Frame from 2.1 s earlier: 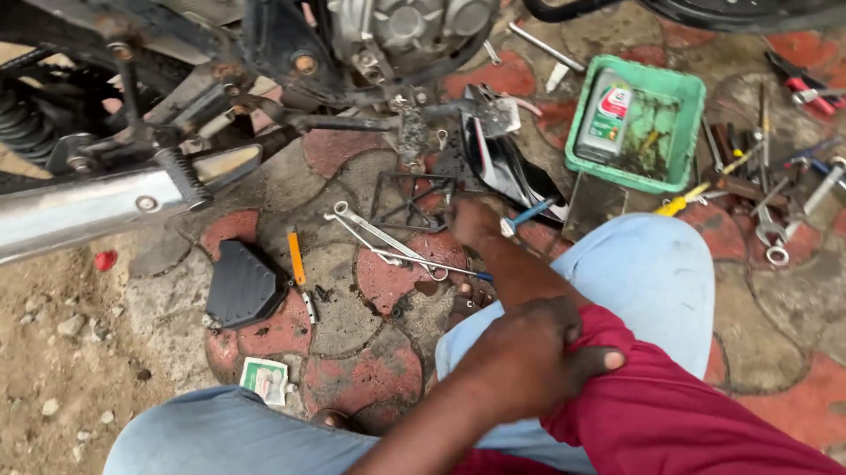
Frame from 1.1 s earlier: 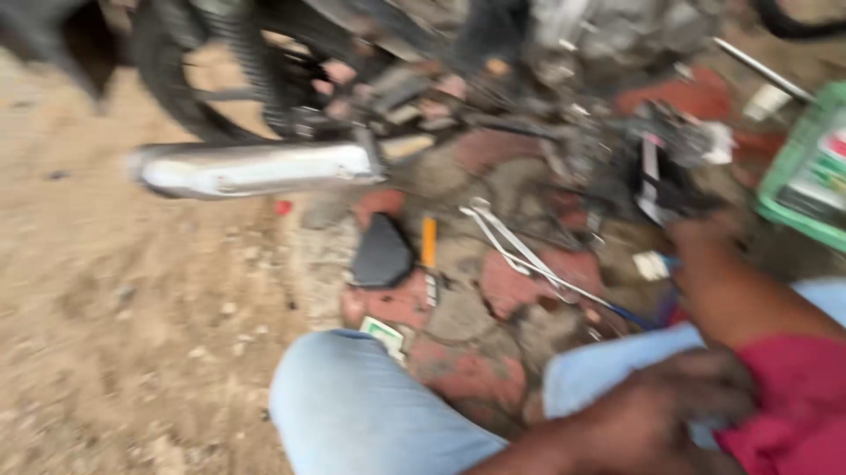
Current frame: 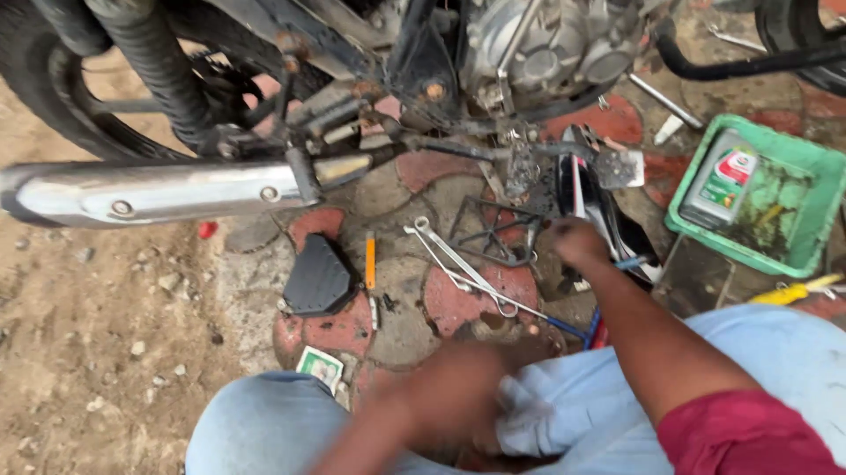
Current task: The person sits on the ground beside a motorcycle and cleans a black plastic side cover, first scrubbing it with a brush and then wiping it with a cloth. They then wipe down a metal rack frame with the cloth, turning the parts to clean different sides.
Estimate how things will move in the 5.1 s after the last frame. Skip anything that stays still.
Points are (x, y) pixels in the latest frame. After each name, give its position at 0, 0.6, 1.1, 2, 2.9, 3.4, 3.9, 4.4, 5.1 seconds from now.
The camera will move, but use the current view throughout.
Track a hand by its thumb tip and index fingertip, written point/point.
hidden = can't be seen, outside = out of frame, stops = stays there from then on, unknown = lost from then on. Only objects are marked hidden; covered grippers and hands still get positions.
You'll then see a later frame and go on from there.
black mesh frame with orange edge: (494, 232) (446, 206) (411, 199) (359, 211) (364, 224) (378, 244) (368, 248) (376, 234) (368, 242)
left hand: (503, 392)/(536, 353) (408, 237)/(409, 222) (424, 225)/(414, 217) (421, 245)/(419, 240) (438, 247)/(431, 245) (433, 256)/(430, 263) (407, 231)/(414, 241) (403, 231)/(406, 239) (383, 211)/(405, 228)
right hand: (556, 239)/(557, 234) (496, 247)/(498, 200) (469, 233)/(480, 225) (459, 240)/(443, 249) (444, 271)/(454, 250) (447, 301)/(459, 256) (430, 310)/(451, 255) (429, 308)/(452, 250) (455, 317)/(438, 264)

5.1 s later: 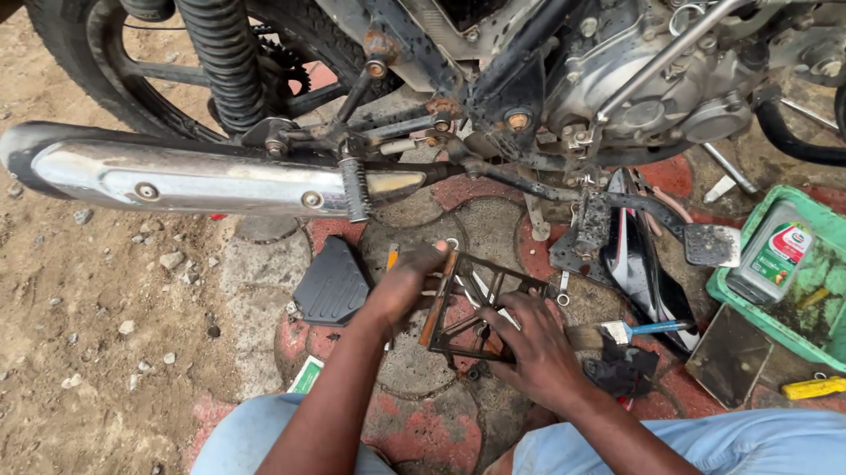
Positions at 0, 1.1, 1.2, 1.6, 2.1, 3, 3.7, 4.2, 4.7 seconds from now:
black mesh frame with orange edge: (465, 306) (465, 315) (472, 304) (497, 313) (511, 323) (477, 294) (512, 296) (525, 282) (478, 299)
black cross-braced open frame: (492, 310) (478, 324) (487, 313) (506, 315) (521, 328) (496, 306) (525, 307) (554, 299) (509, 304)
left hand: (438, 239)/(454, 259) (457, 284)/(459, 294) (459, 281)/(465, 291) (495, 333)/(501, 312) (505, 300)/(499, 308) (451, 258)/(478, 272) (492, 295)/(498, 301) (495, 296)/(492, 306) (464, 276)/(471, 293)
right hand: (494, 368)/(488, 308) (505, 360)/(459, 333) (492, 356)/(476, 317) (507, 306)/(504, 294) (500, 327)/(516, 305) (488, 366)/(472, 344) (482, 336)/(504, 297) (498, 336)/(516, 299) (476, 375)/(479, 332)

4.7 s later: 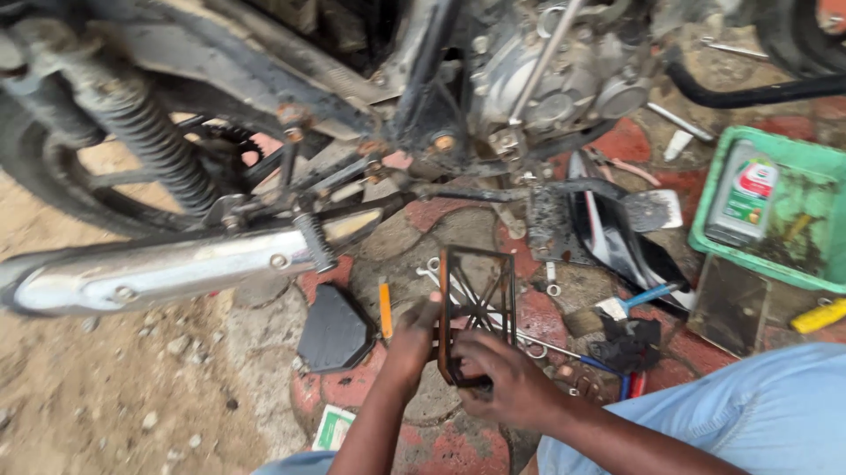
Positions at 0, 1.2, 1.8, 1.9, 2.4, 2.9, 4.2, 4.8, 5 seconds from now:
black mesh frame with orange edge: (452, 317) (440, 329) (421, 295) (413, 298) (399, 293) (421, 300) (371, 307) (431, 320) (427, 329)
black cross-braced open frame: (481, 314) (489, 325) (527, 279) (518, 267) (503, 279) (499, 299) (521, 296) stops
left hand: (434, 297)/(446, 311) (427, 308)/(445, 316) (408, 297)/(410, 289) (411, 299)/(411, 288) (411, 278)/(414, 270) (388, 290)/(397, 284) (349, 260)/(347, 255) (358, 283)/(406, 256) (380, 301)/(416, 263)
right hand: (465, 392)/(458, 348) (474, 336)/(473, 316) (501, 284)/(504, 262) (494, 279)/(497, 251) (491, 286)/(481, 265) (474, 294)/(441, 305) (491, 292)/(482, 291) (491, 328)/(484, 335) (480, 345)/(468, 352)

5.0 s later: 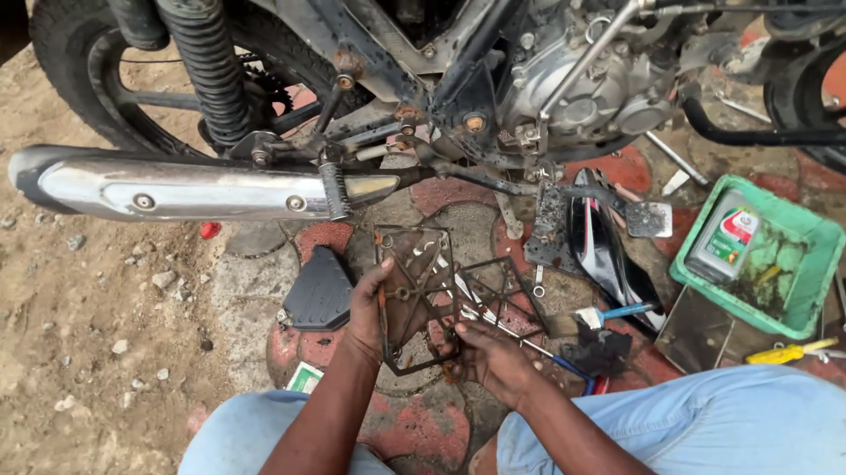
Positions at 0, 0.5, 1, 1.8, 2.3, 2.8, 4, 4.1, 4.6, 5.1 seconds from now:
black mesh frame with orange edge: (418, 298) (426, 309) (405, 304) (432, 321) (427, 322) (431, 330) (450, 361) (451, 360) (410, 312) (450, 307)
left hand: (385, 258)/(420, 235) (403, 275)/(453, 252) (388, 252)/(425, 283) (417, 264)/(450, 282) (415, 267)/(430, 282) (438, 268)/(424, 272) (462, 320)/(468, 300) (467, 325)/(468, 304) (440, 275)/(413, 264) (405, 245)/(456, 241)
right hand: (462, 325)/(450, 330) (474, 316)/(468, 327) (453, 336)/(453, 343) (441, 321)/(443, 284) (424, 344)/(431, 309) (443, 338)/(445, 327) (476, 305)/(476, 294) (476, 304)/(477, 298) (490, 306)/(481, 289) (575, 301)/(597, 299)

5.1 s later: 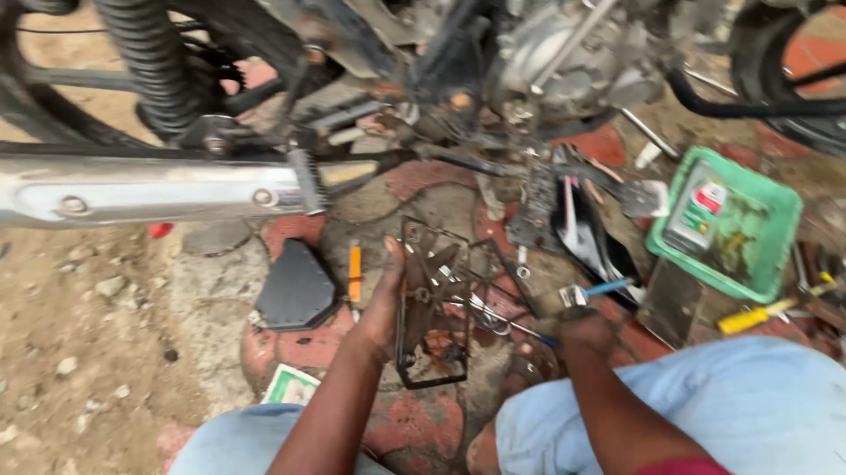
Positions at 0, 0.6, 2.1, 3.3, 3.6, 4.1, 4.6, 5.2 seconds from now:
black mesh frame with orange edge: (434, 303) (409, 295) (423, 348) (410, 306) (399, 293) (424, 317) (416, 317) (414, 315)
dark cloth rag: (574, 321) (408, 269) (425, 262) (436, 256) (489, 249) (446, 258) (405, 323) (414, 329)
left hand: (384, 239)/(436, 230) (392, 244)/(435, 252) (435, 307)/(455, 298) (387, 270)/(417, 243) (377, 247)/(401, 225) (396, 263)/(430, 242) (379, 280)/(418, 251) (388, 248)/(402, 233)
right hand: (553, 285)/(574, 281) (419, 257)/(421, 243) (421, 243)/(420, 226) (461, 269)/(449, 241) (483, 257)/(485, 234) (437, 264)/(442, 267) (430, 295)/(424, 270) (430, 306)/(428, 299)

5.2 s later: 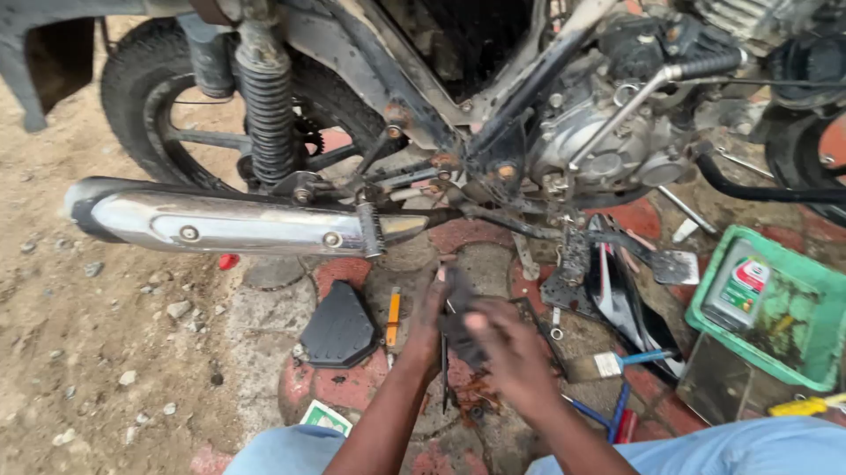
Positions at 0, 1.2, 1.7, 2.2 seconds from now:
black mesh frame with orange edge: (446, 343) (461, 349) (466, 332) (478, 328)
dark cloth rag: (463, 321) (546, 426) (533, 447) (537, 365)
left hand: (427, 279)/(439, 268) (512, 330)/(483, 289) (520, 320)/(495, 285) (487, 268)/(493, 263)
right hand: (463, 331)/(461, 326) (570, 450)/(540, 402) (552, 464)/(533, 426) (548, 372)/(537, 348)

